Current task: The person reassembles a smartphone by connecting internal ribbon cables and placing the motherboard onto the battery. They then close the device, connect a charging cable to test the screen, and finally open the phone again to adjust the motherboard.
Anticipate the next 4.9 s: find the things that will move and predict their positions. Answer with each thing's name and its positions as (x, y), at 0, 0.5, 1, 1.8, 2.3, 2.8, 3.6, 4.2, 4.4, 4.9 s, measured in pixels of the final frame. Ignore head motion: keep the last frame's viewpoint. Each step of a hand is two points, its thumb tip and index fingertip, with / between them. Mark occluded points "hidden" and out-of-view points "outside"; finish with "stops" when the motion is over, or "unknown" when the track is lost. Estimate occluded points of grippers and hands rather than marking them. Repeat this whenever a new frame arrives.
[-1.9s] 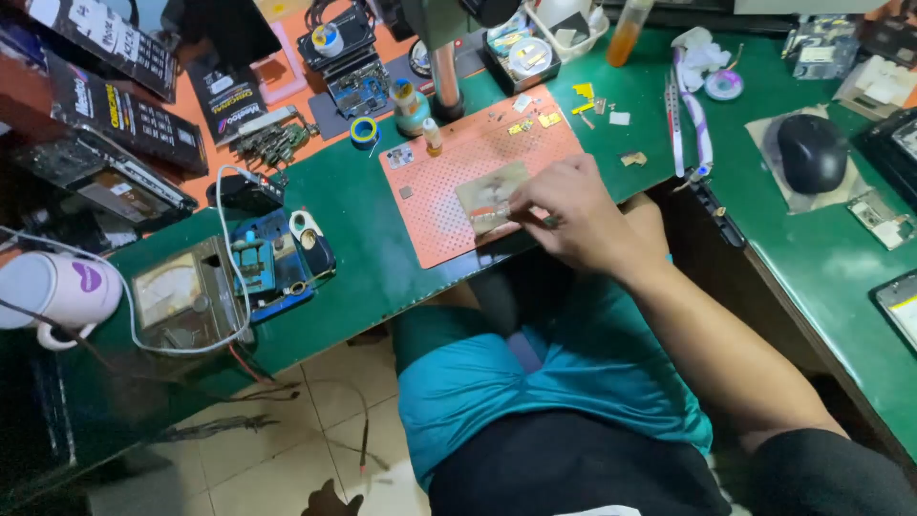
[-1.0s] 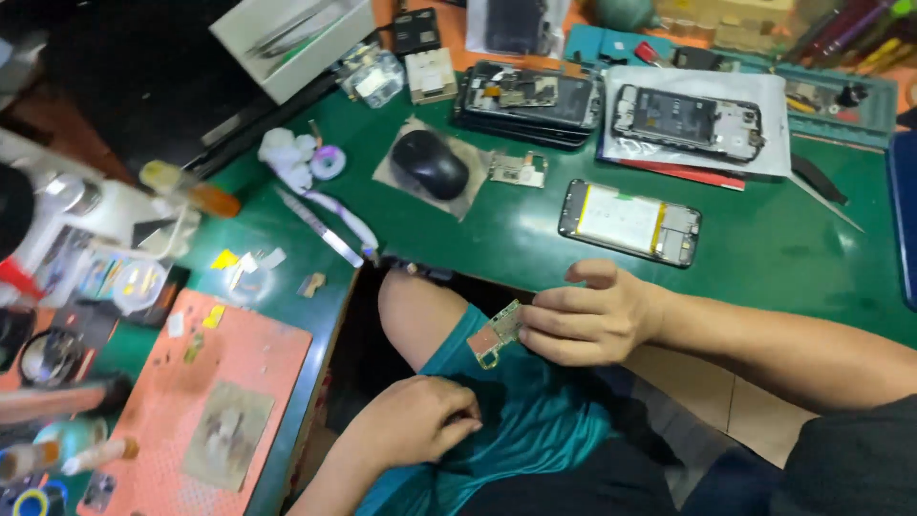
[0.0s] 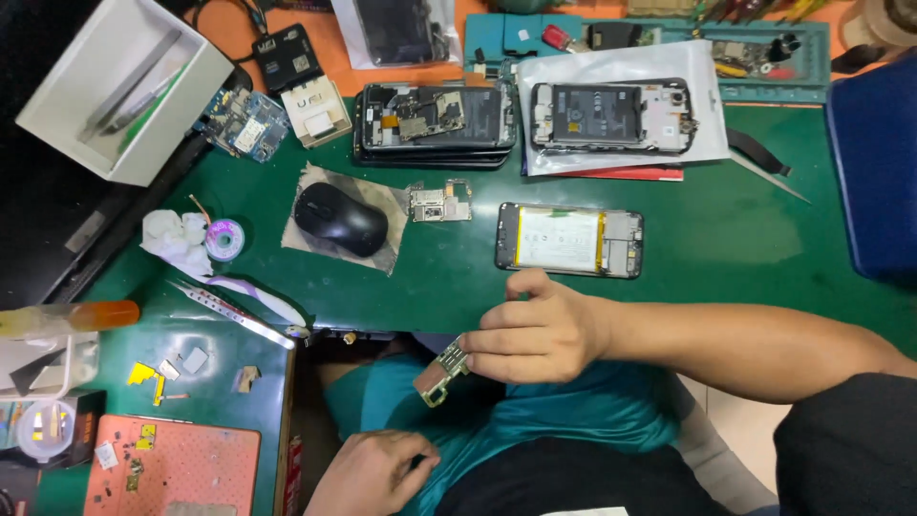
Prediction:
green phone motherboard with copper shield: (443, 371) (618, 177) (634, 182) (595, 208) (589, 217) (584, 222) (585, 228) (577, 237) stops
open smartphone with silver battery: (569, 241) (569, 241) (589, 262) (568, 272) (570, 275) (570, 276) (570, 283) stops
left hand: (431, 461)/(434, 464) (587, 284)/(571, 213) (596, 298)/(580, 240) (589, 278)/(575, 239) (589, 282)/(572, 243) (587, 283)/(569, 241) (542, 253)/(558, 267) (555, 247)/(562, 245) stops
right hand: (481, 363)/(471, 359) (653, 170)/(647, 153) (668, 174)/(662, 159) (627, 201)/(630, 192) (622, 214)/(626, 205) (616, 216)/(619, 211) (612, 221)/(613, 212) (604, 225)/(607, 211) (602, 227)/(605, 214) (606, 230)/(605, 204)

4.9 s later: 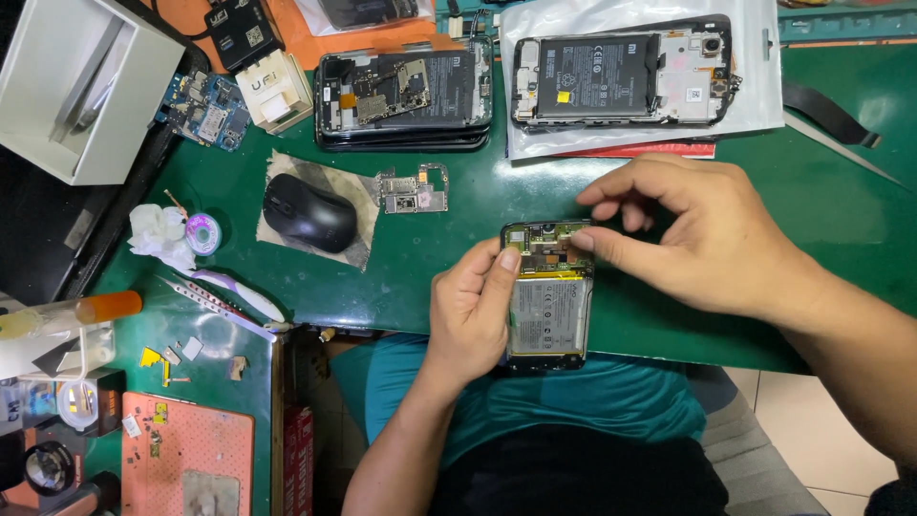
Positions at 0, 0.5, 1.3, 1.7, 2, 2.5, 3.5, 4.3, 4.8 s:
green phone motherboard with copper shield: (546, 248) (542, 258) (487, 231) (488, 230) (489, 236) (481, 236) (470, 230) stops
open smartphone with silver battery: (547, 297) (548, 306) (516, 274) (514, 272) (516, 283) (507, 278) (492, 266) stops
left hand: (514, 255)/(536, 257) (525, 265)/(528, 261) (478, 245)/(487, 195) (479, 249)/(494, 205) (479, 248)/(493, 201) (470, 251)/(486, 203) (455, 248)/(472, 198) (457, 249)/(477, 205) (454, 258)/(465, 209)
right hand: (582, 238)/(583, 203) (573, 260)/(557, 231) (506, 339)/(480, 259) (498, 339)/(494, 270) (506, 349)/(489, 258) (495, 353)/(476, 266) (488, 348)/(479, 264) (494, 341)/(474, 260) (502, 342)/(494, 235)

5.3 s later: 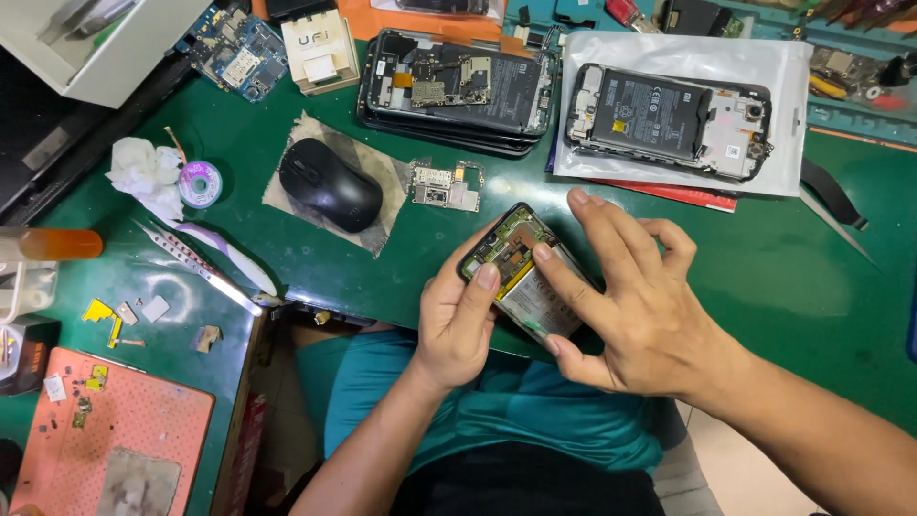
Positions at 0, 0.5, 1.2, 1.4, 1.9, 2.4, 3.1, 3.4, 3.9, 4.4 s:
green phone motherboard with copper shield: (507, 248) (504, 244) (506, 247) (508, 246) (505, 248) (502, 249) (520, 275) (539, 349) stops
open smartphone with silver battery: (530, 281) (530, 281) (532, 285) (533, 281) (528, 283) (526, 283) (569, 304) (591, 349) (593, 354) (596, 356)
left hand: (490, 271)/(506, 223) (485, 263)/(498, 219) (488, 264)/(503, 220) (488, 263)/(503, 219) (486, 269)/(499, 219) (482, 271)/(496, 222) (527, 326)/(487, 220) (553, 362)/(565, 348) (559, 362)/(566, 356) (566, 368)/(570, 357)
right hand: (544, 337)/(535, 250) (569, 314)/(561, 245) (566, 320)/(556, 251) (558, 328)/(540, 262) (545, 331)/(529, 261) (547, 326)/(526, 263) (599, 373)/(552, 270) (640, 399)/(552, 299) (648, 397)/(574, 306) (650, 395)/(574, 309)

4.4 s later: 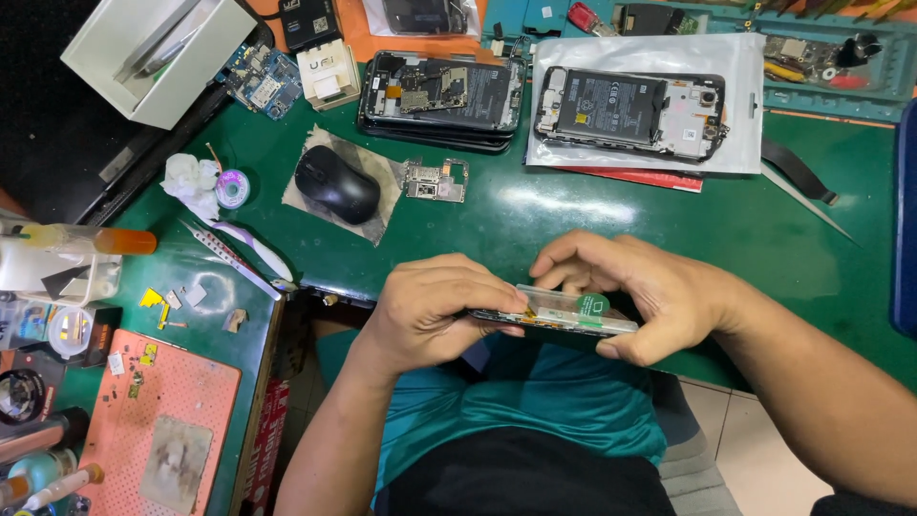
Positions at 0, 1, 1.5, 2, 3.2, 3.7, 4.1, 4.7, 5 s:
open smartphone with silver battery: (550, 312) (547, 291) (544, 294) (540, 295) stops
left hand: (521, 321)/(520, 308) (523, 268)/(515, 261) (522, 271)/(515, 261) stops
right hand: (604, 350)/(536, 276) (556, 281)/(512, 240) (547, 285)/(505, 247) (546, 288)/(504, 256) (544, 289)/(506, 263) stops

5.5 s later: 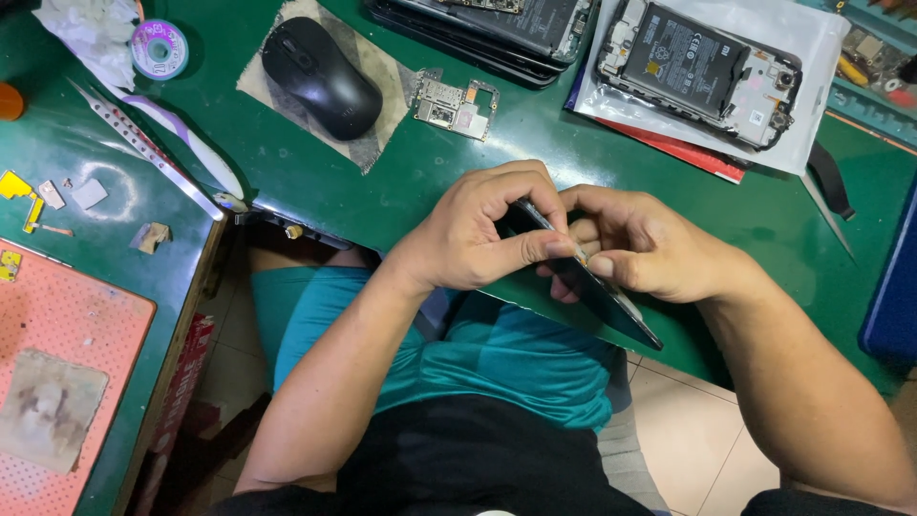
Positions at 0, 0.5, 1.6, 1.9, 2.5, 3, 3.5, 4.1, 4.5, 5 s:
open smartphone with silver battery: (582, 274) (581, 275) (581, 274) (580, 274) (665, 200) (813, 151) (800, 47) (822, 36) (814, 45) (837, 102)
left hand: (578, 244)/(566, 233) (576, 246)/(564, 235) (577, 244)/(565, 233) (573, 245)/(563, 235) (647, 118)/(623, 119) (767, 97)/(803, 28) (725, 37)/outside (744, 34)/outside (737, 26)/outside (756, 78)/(758, 73)
right hand: (592, 267)/(537, 233) (591, 268)/(537, 234) (589, 268)/(536, 237) (588, 267)/(534, 236) (843, 161)/(629, 198) outside/(760, 163) (880, 111)/(829, 76) (880, 84)/(879, 47) (872, 95)/(892, 62) (850, 129)/(869, 107)

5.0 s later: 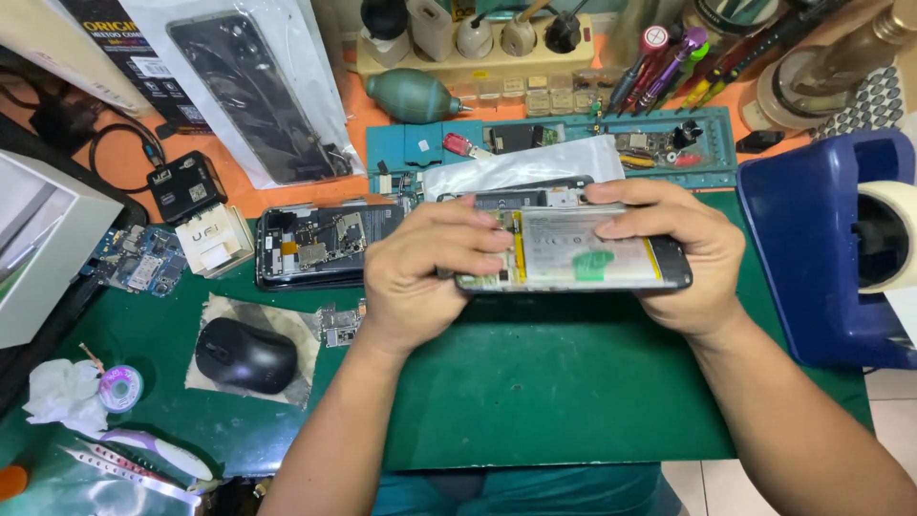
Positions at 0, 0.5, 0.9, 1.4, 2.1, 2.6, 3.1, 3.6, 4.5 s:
green phone motherboard with copper shield: (490, 258) (492, 272) (497, 273) (476, 281) hidden hidden hidden hidden hidden
open smartphone with silver battery: (570, 251) (571, 259) (577, 268) (566, 278) (554, 228) (558, 234) (533, 293) (534, 346) (527, 350)
left hand: (502, 264)/(496, 266) (457, 262)/(499, 269) (469, 282)/(516, 279) (492, 258)/(478, 234) (495, 239)/(487, 210) (500, 250)/(490, 224) (487, 277)/(486, 264) (519, 336)/(513, 321) (516, 337)/(510, 323)
right hand: (599, 255)/(605, 234) (604, 272)/(610, 237) (609, 275)/(611, 244) (600, 285)/(596, 252) (576, 251)/(587, 249) (579, 250)/(592, 242) (604, 399)/(518, 271) (549, 347)/(502, 259) (544, 352)/(496, 278)

